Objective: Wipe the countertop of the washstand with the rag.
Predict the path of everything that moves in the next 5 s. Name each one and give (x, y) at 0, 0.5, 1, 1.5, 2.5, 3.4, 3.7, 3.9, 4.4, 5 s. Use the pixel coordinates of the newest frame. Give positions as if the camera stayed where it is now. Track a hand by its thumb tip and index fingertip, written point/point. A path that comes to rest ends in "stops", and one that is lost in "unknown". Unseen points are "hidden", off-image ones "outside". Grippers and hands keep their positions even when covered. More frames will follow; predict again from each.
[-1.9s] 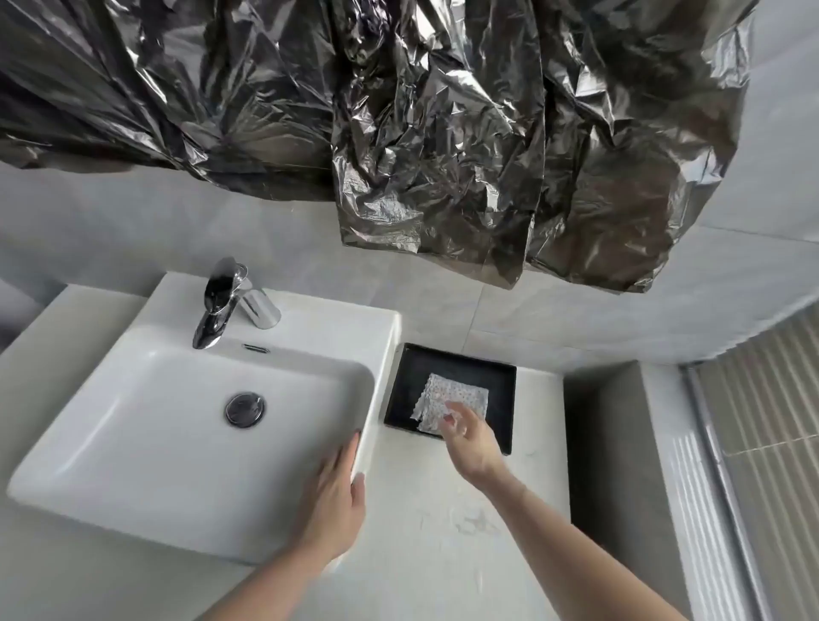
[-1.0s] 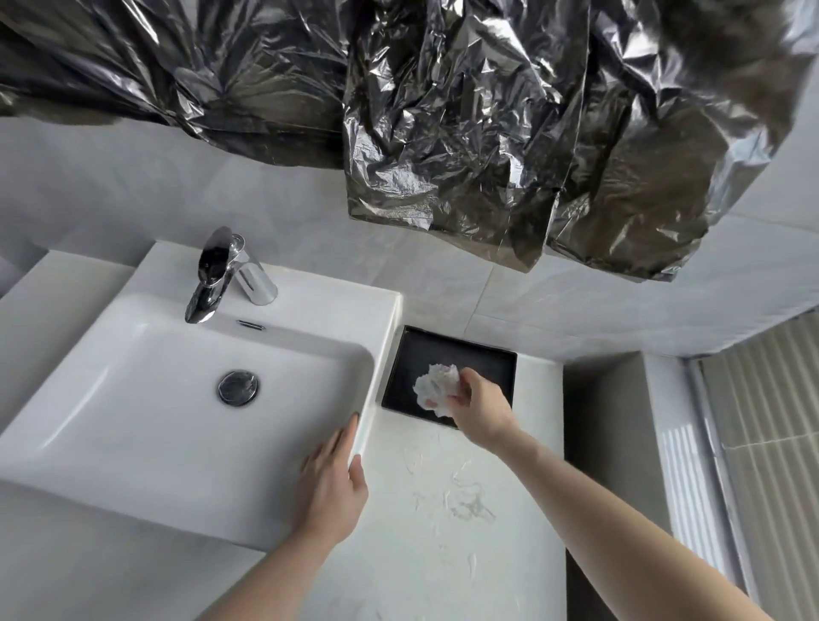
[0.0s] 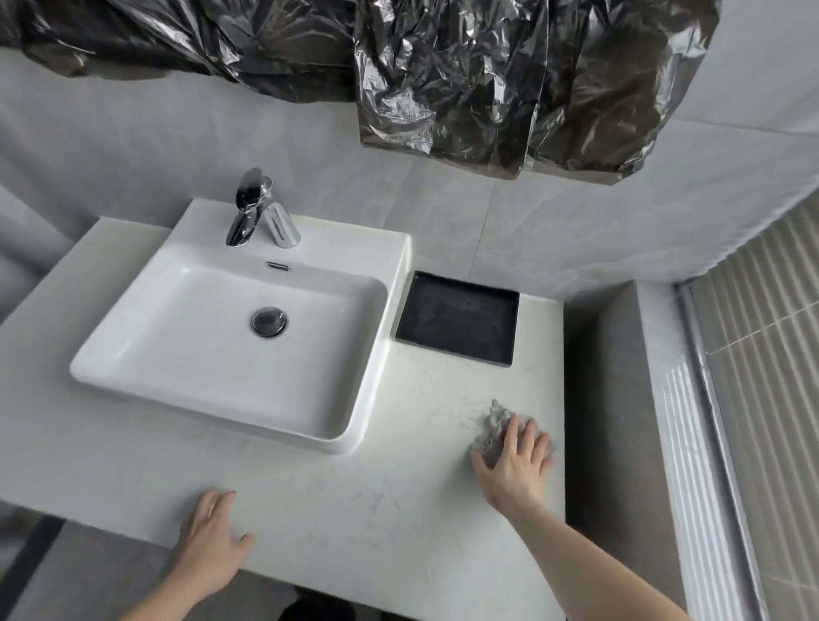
small gray rag: (496, 430) (448, 391) (415, 378) (506, 386) (500, 394) (511, 408) (388, 403) (408, 423) (504, 435) (466, 450)
left hand: (251, 535)/(230, 496) (284, 498)/(203, 455) (290, 495)/(207, 461) (286, 500)/(204, 462) (286, 504)/(207, 466) (283, 505)/(207, 464) (286, 511)/(211, 464) stops
right hand: (474, 448)/(518, 418) (454, 405)/(452, 384) (410, 395)/(416, 368) (512, 400)/(511, 381) (504, 408)/(508, 391) (511, 421)/(520, 404) (372, 422)/(381, 394) (404, 446)/(415, 413) (504, 451)/(507, 430) (461, 479)/(472, 449)

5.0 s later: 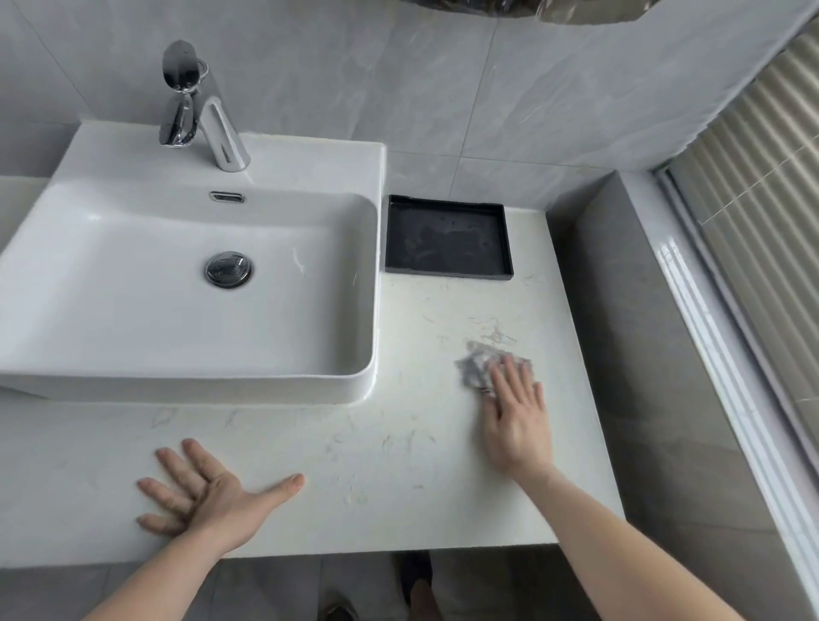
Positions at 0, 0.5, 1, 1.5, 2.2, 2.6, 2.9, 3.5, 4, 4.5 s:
small gray rag: (491, 366) (441, 374) (516, 383) (426, 418) (613, 445) (437, 456) (476, 465) (475, 457) (543, 463) (442, 449)
right hand: (492, 397)/(494, 365) (455, 397)/(448, 366) (519, 412)/(524, 382) (433, 441)/(428, 408) (623, 469)/(625, 439) (392, 485)/(408, 431) (441, 483)/(452, 436) (469, 480)/(451, 435) (527, 477)/(527, 436) (444, 478)/(432, 431)

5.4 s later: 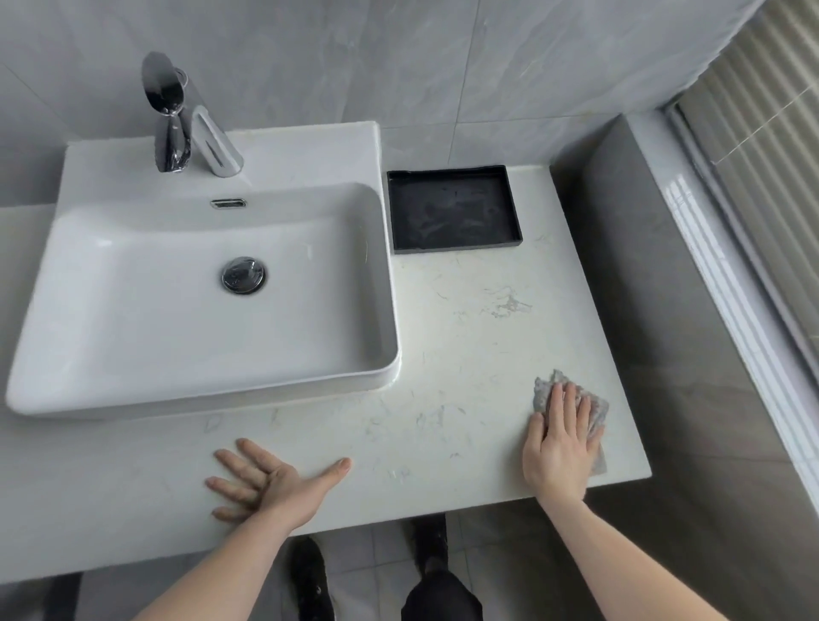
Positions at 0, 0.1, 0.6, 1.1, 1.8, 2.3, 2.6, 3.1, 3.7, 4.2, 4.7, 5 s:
small gray rag: (568, 407) (541, 421) (344, 473) (463, 427) (385, 409) (315, 431) (441, 392) (202, 450) (387, 443) (161, 451) (347, 436) (335, 457)
left hand: (360, 456)/(250, 446) (358, 455)/(250, 447) (276, 535)/(246, 465) (173, 525)/(127, 460) (174, 529)/(123, 464) (174, 528)/(112, 467) (173, 527)/(109, 468) (164, 541)/(121, 466) (30, 545)/outside (28, 548)/outside (24, 550)/outside (25, 549)/outside
right hand: (542, 416)/(565, 386) (516, 431)/(540, 400) (338, 506)/(328, 459) (469, 441)/(465, 409) (369, 430)/(398, 395) (336, 453)/(311, 419) (442, 412)/(448, 388) (193, 477)/(192, 436) (379, 462)/(403, 436) (155, 483)/(162, 433) (355, 456)/(361, 431) (317, 480)/(346, 444)

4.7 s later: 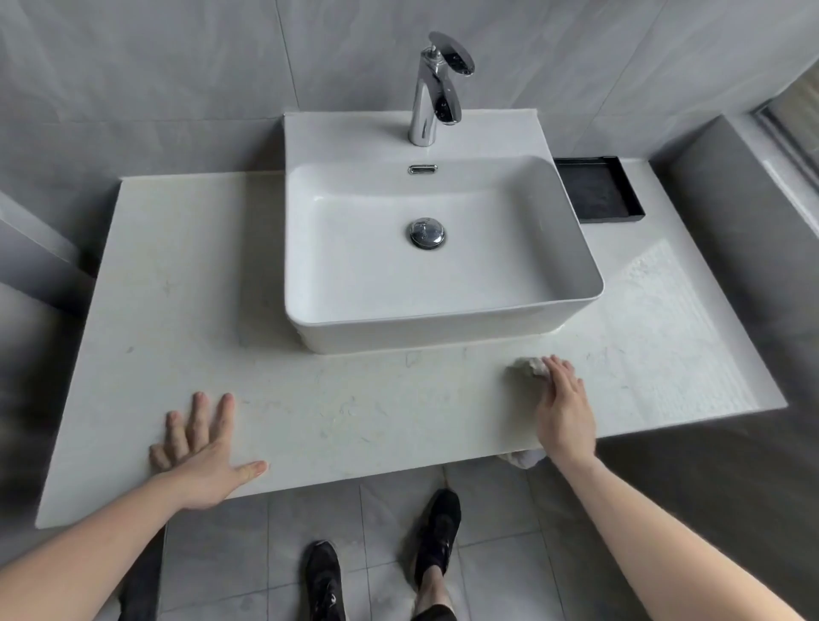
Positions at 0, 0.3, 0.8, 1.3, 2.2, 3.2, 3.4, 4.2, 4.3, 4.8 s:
small gray rag: (536, 369) (532, 385) (362, 422) (497, 386) (532, 372) (456, 360) (515, 357) (303, 392) (365, 382) (308, 380)
left hand: (272, 462)/(219, 396) (272, 461)/(220, 396) (271, 462)/(217, 396) (269, 460)/(216, 397) (268, 459)/(216, 398) (268, 460)/(213, 396) (267, 462)/(218, 397) (71, 424)/(70, 403) (73, 422)/(67, 407) (62, 425)/(79, 414)
right hand: (552, 383)/(546, 364) (519, 404)/(538, 374) (392, 453)/(365, 406) (490, 411)/(506, 379) (543, 385)/(547, 369) (476, 388)/(463, 357) (522, 378)/(528, 355) (328, 417)/(313, 381) (379, 405)/(375, 373) (298, 412)/(318, 373)

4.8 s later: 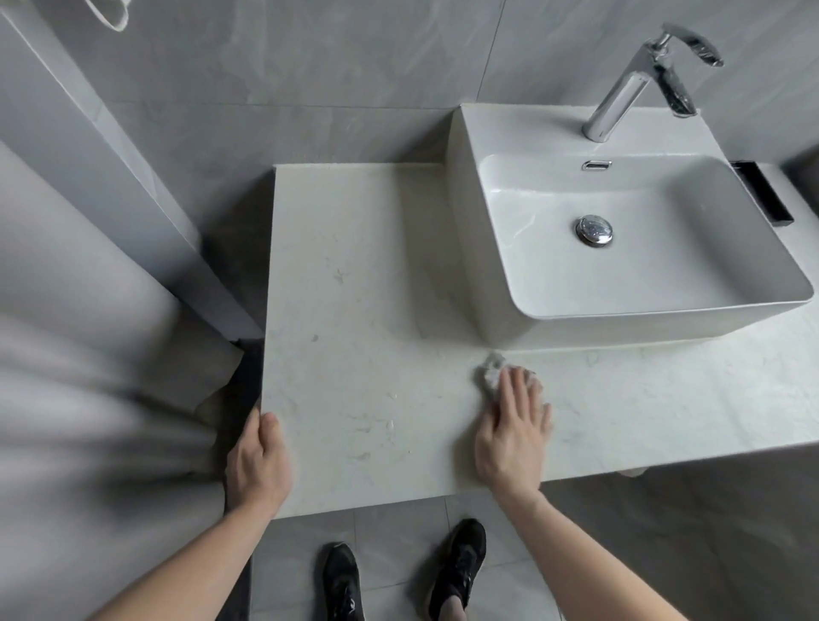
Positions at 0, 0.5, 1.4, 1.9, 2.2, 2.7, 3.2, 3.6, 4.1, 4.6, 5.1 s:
small gray rag: (500, 376) (394, 383) (327, 447) (593, 419) (483, 429) (456, 403) (581, 367) (402, 383) (521, 369) (376, 393) (375, 417)
left hand: (264, 414)/(262, 404) (264, 416)/(265, 406) (264, 418)/(262, 423) (263, 417)/(269, 406) (263, 418)/(273, 402) (264, 417)/(271, 402) (264, 416)/(273, 405) (265, 418)/(276, 409) (263, 416)/(272, 419) (254, 425)/(276, 434) (246, 426)/(273, 437)
right hand: (493, 409)/(509, 370) (424, 412)/(408, 370) (350, 508)/(337, 439) (604, 447)/(599, 413) (488, 482)/(492, 424) (478, 421)/(461, 400) (556, 368)/(584, 348) (400, 435)/(392, 373) (533, 393)/(532, 361) (375, 429)/(378, 383) (398, 450)/(375, 414)

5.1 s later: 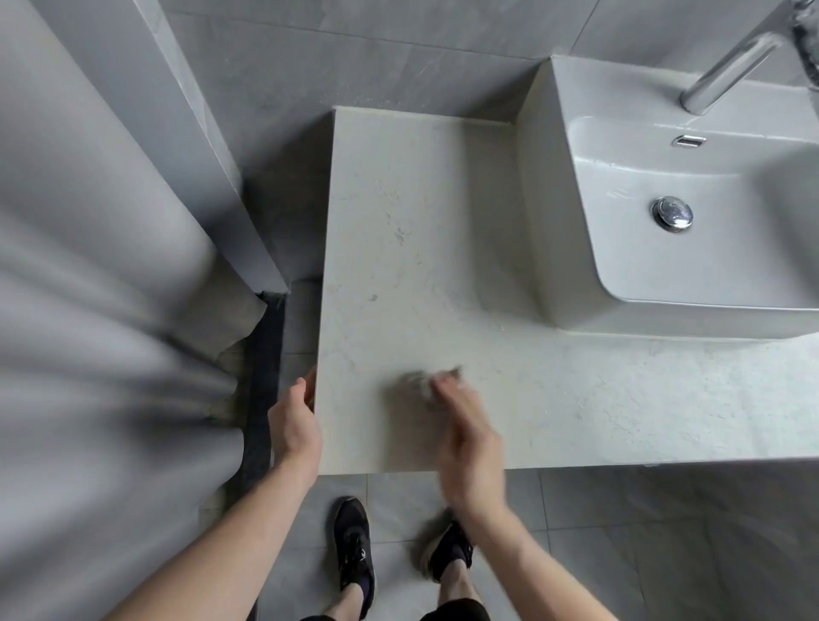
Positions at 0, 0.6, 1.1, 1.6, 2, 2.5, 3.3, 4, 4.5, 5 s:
small gray rag: (436, 384) (353, 419) (540, 399) (460, 347) (397, 337) (475, 301) (517, 285) (354, 279) (480, 233) (309, 285)
left hand: (301, 380)/(327, 394) (300, 379)/(322, 384) (304, 375)/(323, 405) (321, 368)/(330, 384) (314, 371)/(328, 387) (314, 373)/(325, 387) (314, 373)/(321, 382) (317, 369)/(322, 368) (316, 372)/(318, 394) (313, 371)/(320, 375)
right hand: (457, 420)/(438, 382) (379, 470)/(354, 413) (566, 429)/(550, 391) (465, 390)/(463, 339) (427, 369)/(404, 325) (473, 334)/(474, 293) (518, 304)/(517, 282) (391, 297)/(364, 265) (476, 266)/(486, 233) (342, 298)/(308, 270)

